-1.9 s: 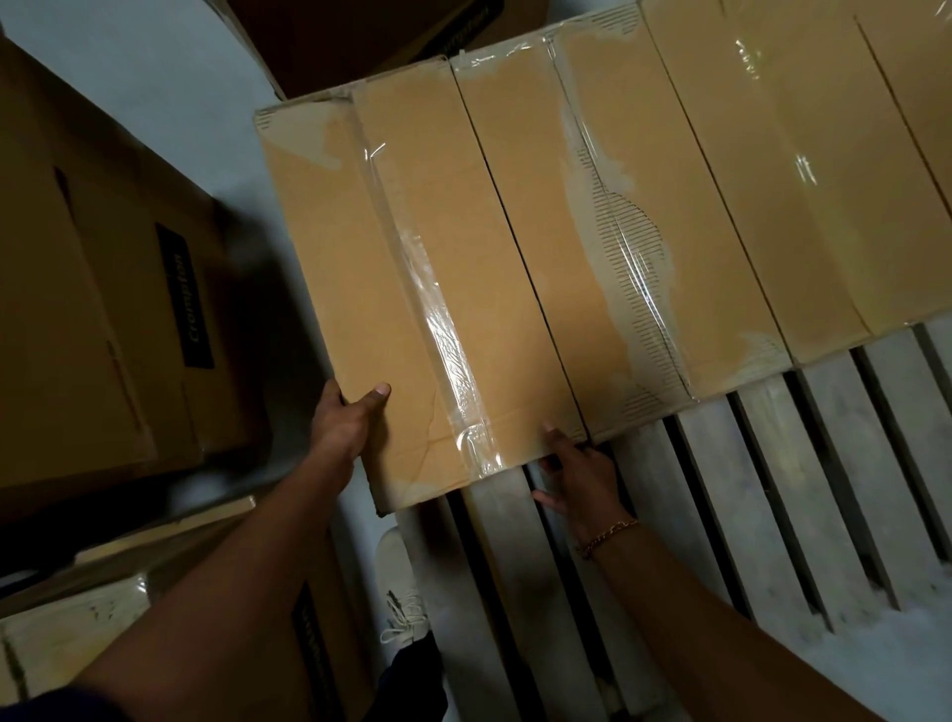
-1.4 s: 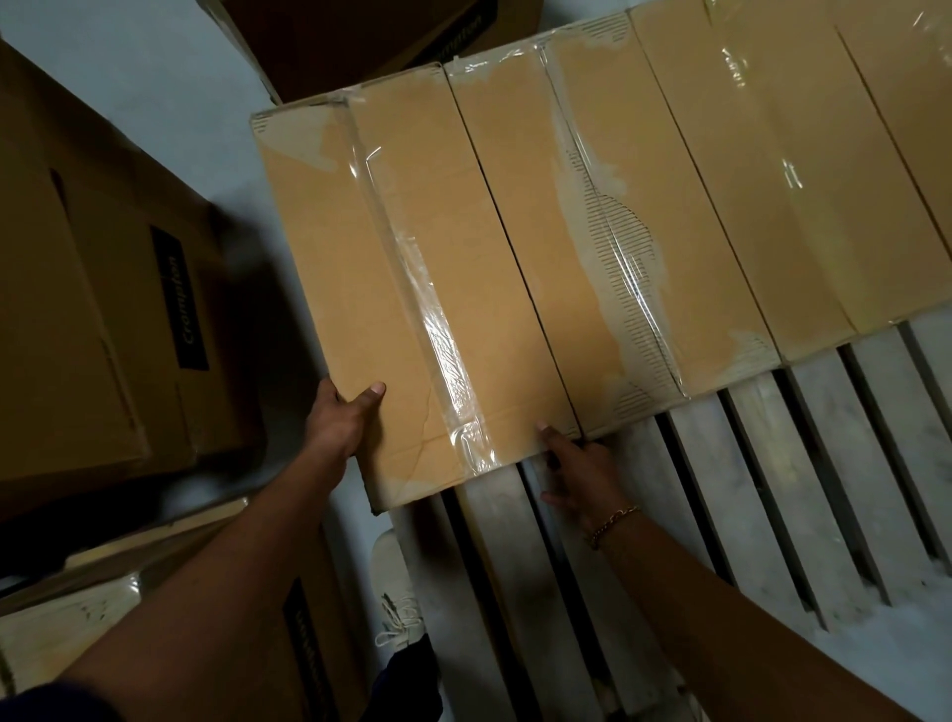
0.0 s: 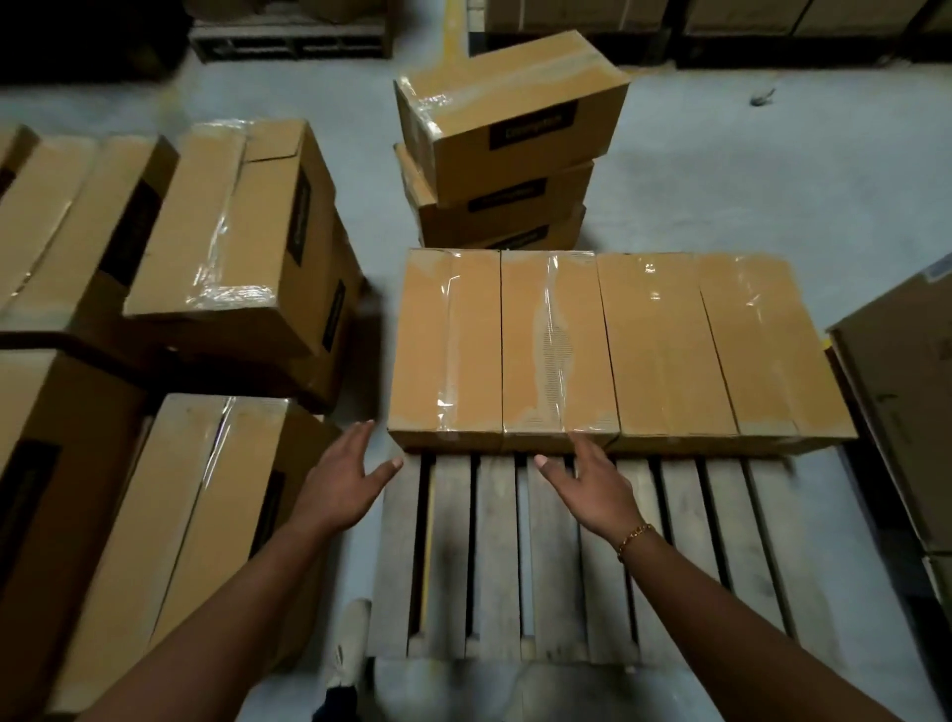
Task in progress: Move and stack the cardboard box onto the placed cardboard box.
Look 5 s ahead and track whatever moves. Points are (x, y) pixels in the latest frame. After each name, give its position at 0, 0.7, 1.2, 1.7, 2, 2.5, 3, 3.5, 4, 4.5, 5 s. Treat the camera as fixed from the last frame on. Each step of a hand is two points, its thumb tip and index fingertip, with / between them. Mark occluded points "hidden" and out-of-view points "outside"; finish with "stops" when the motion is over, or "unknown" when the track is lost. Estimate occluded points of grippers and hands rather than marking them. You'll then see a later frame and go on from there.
taped cardboard box: (193, 536) (193, 536) (193, 536) (251, 510) (256, 504) (253, 503) (266, 531) (315, 576) (387, 654) (434, 597) (441, 583)
left hand: (400, 454)/(371, 415) (107, 608)/(100, 572) (79, 627)/(62, 608) (101, 621)/(81, 609) (111, 619)/(86, 603) (109, 630)/(108, 617) (125, 649)/(121, 634) (215, 710)/(201, 689) outside (371, 706)/(353, 687) (384, 677)/(364, 655)
right hand: (540, 455)/(571, 428) (268, 563)/(323, 520) (175, 623)/(229, 597) (194, 622)/(237, 613) (200, 623)/(231, 614) (204, 635)/(244, 617) (223, 644)/(260, 623) (337, 693)/(378, 652) outside (468, 715)/(490, 685) (471, 678)/(493, 655)

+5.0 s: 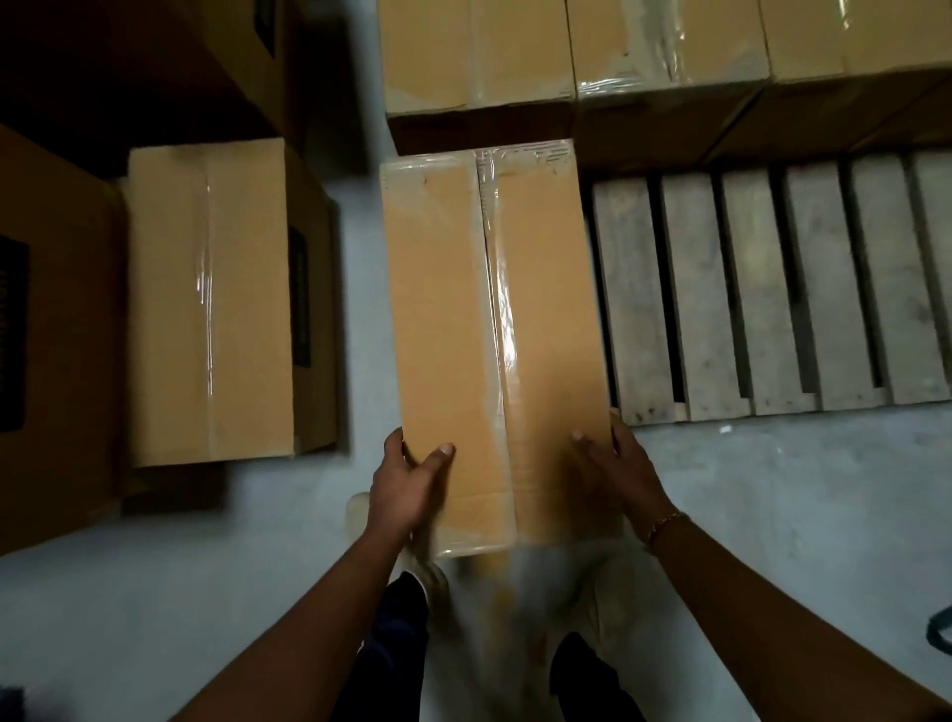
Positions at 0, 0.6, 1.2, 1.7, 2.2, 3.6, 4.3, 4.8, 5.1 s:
taped cardboard box: (498, 345) (497, 346) (494, 311) (494, 313) (493, 311) (484, 294) stops
taped cardboard box: (220, 302) (220, 302) (220, 302) (220, 302) (220, 302) (220, 302) (225, 294) (239, 293) (241, 294)
left hand: (447, 442)/(413, 427) (447, 395)/(413, 370) (440, 357)/(414, 332) (440, 352)/(410, 329) (441, 352)/(409, 330) (157, 380)/(136, 370) (168, 375)/(125, 364) (184, 372)/(141, 365) (185, 366)/(172, 366)
right hand: (573, 430)/(593, 408) (565, 377)/(577, 358) (563, 341)/(576, 326) (561, 335)/(583, 323) (565, 332)/(578, 321) (262, 347)/(308, 321) (285, 349)/(303, 341) (295, 339)/(323, 328) (268, 331)/(324, 330)

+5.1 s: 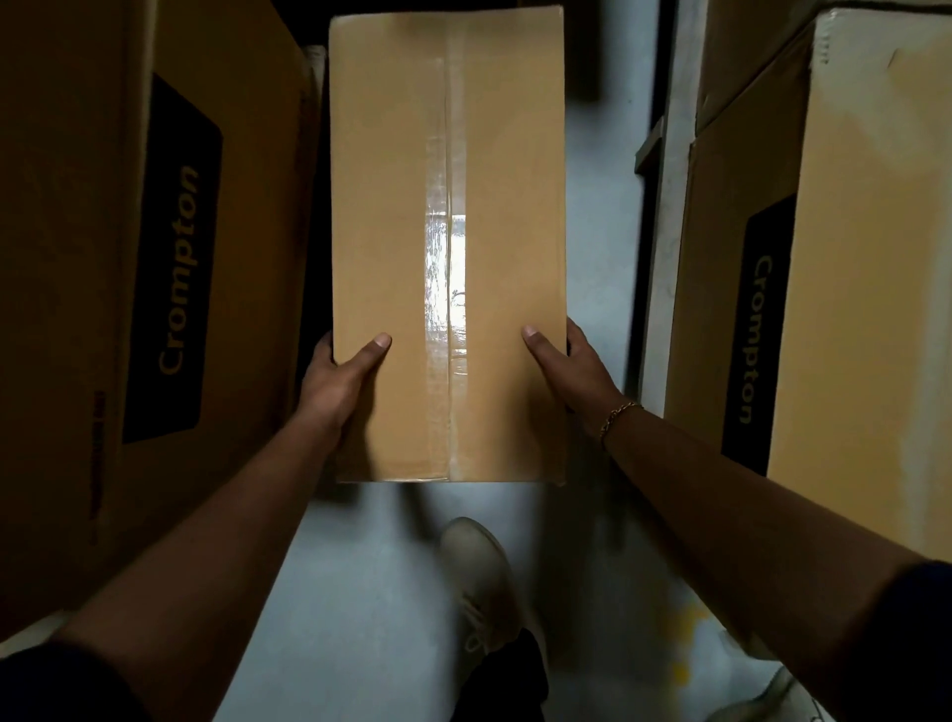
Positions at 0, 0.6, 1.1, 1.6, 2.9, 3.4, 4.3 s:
taped cardboard box: (449, 249) (483, 257) hidden hidden outside outside outside
left hand: (382, 343)/(351, 334) (383, 370)/(348, 352) unknown
right hand: (527, 320)/(549, 316) (595, 343)/(620, 327) unknown

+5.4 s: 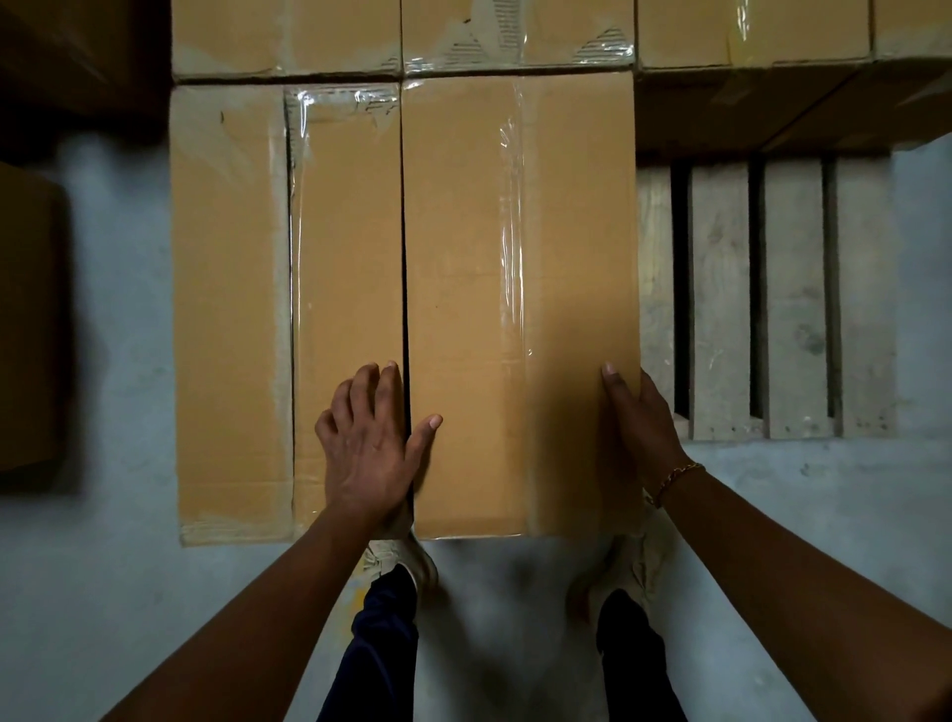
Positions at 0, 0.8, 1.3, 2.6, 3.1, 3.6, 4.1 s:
taped cardboard box: (522, 305) (520, 311) (501, 304) stops
left hand: (432, 415)/(384, 370) (405, 395)/(354, 334) (136, 364)/(111, 278) outside outside outside outside
right hand: (609, 362)/(621, 355) (593, 353)/(647, 334) (392, 340)/(473, 298) outside outside outside outside

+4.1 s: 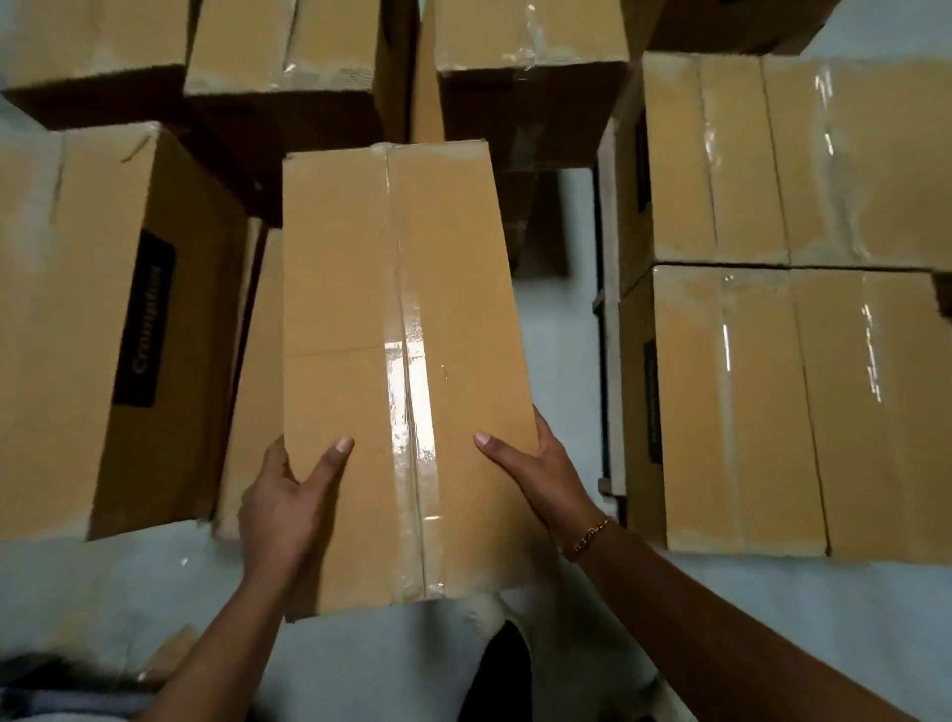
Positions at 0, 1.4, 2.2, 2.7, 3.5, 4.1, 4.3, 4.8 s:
taped cardboard box: (409, 372) outside outside (927, 444) (930, 437) (922, 420) (924, 415) (933, 407)
left hand: (340, 438)/(305, 436) outside outside outside outside outside outside outside
right hand: (475, 436)/(505, 402) outside outside outside outside outside outside outside

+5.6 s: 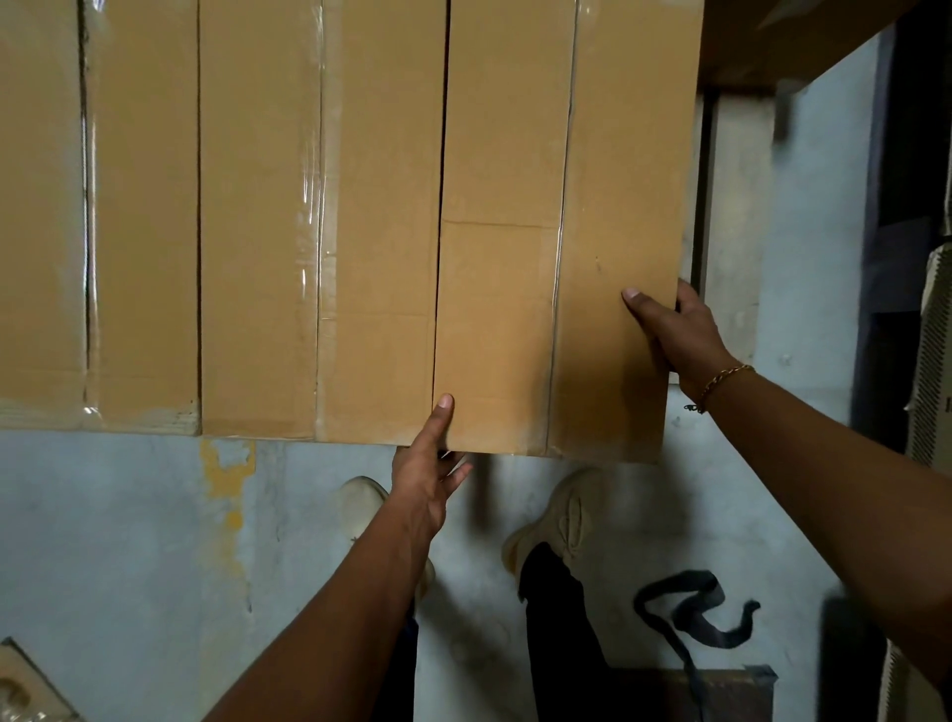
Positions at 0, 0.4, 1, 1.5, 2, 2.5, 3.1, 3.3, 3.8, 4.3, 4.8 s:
left hand: (455, 400)/(453, 421) (454, 400)/(454, 425) (395, 416)/(374, 446) (52, 451)/(44, 469) outside outside outside outside outside outside outside
right hand: (631, 288)/(644, 274) (629, 289)/(643, 276) (607, 255)/(675, 211) (222, 258)/(298, 167) outside outside outside outside outside outside outside

